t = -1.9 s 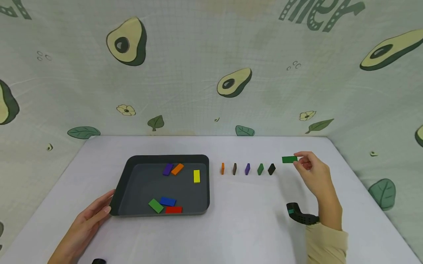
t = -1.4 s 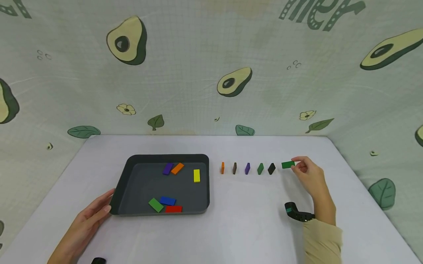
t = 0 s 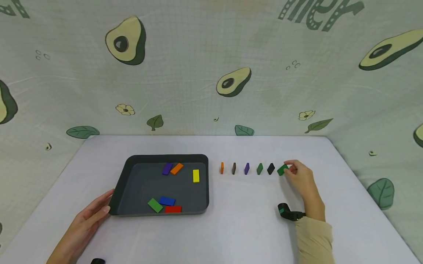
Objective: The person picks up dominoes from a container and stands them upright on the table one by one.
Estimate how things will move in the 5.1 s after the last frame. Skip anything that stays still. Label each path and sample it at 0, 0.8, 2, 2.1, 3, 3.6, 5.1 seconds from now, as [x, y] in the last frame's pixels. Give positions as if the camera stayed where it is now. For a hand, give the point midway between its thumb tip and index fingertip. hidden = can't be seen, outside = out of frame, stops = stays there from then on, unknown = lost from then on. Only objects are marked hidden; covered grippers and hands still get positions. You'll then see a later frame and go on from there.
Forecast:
purple domino: [167, 169] [167, 169] [167, 169] [167, 169] [167, 169] [167, 169] [161, 192]
orange domino: [176, 169] [176, 169] [176, 169] [176, 169] [176, 169] [176, 190] hidden
right hand: [289, 168] [289, 167] [276, 160] [268, 160] [183, 199] [175, 200] [162, 193]

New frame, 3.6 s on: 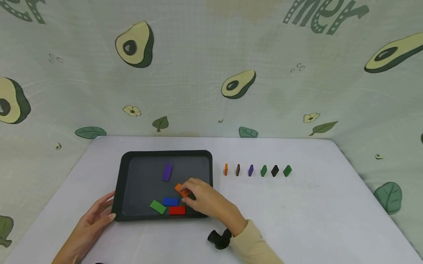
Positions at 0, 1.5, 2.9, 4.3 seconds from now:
purple domino: [167, 172] [167, 191] [169, 192] [164, 194]
right hand: [180, 200] [167, 193] stops

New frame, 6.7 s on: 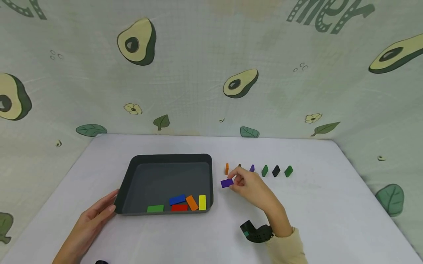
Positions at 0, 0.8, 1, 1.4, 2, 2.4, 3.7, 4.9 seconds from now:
right hand: [231, 187] [233, 188] [232, 188] [230, 188] [229, 188] [229, 189] [228, 189] [198, 199]

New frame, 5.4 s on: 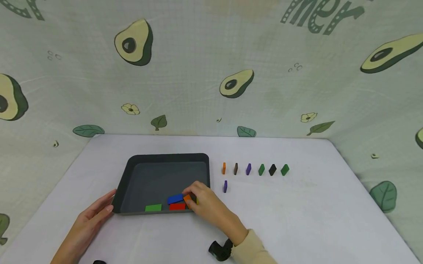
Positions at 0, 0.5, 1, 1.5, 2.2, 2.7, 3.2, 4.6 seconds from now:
blue domino: [176, 199] [176, 199] [175, 199] [176, 199] [176, 198] [176, 196] [178, 194] [200, 182]
right hand: [184, 201] [180, 201] [180, 200] [181, 201] [181, 200] [180, 199] [180, 195] [204, 183]

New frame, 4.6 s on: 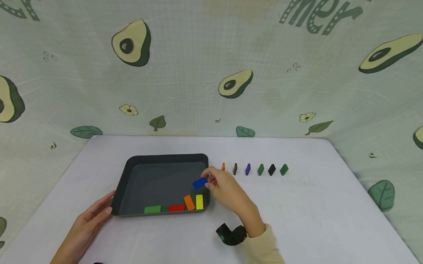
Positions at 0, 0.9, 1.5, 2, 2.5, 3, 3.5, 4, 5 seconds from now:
blue domino: [200, 183] [221, 178] [235, 175] [239, 179] [240, 184] [238, 186] stops
right hand: [203, 184] [227, 181] [240, 177] [243, 181] [244, 185] [241, 186] stops

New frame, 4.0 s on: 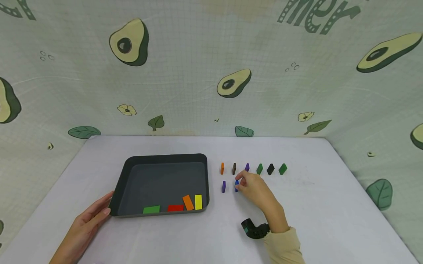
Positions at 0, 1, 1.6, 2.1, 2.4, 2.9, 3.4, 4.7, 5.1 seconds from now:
light green domino: [151, 210] [151, 210] [151, 210] [151, 210] [151, 210] [151, 210] [151, 210] [167, 203] [170, 205]
right hand: [238, 187] [237, 187] [237, 187] [236, 186] [228, 187] [193, 204] [190, 206] [193, 205] [187, 203]

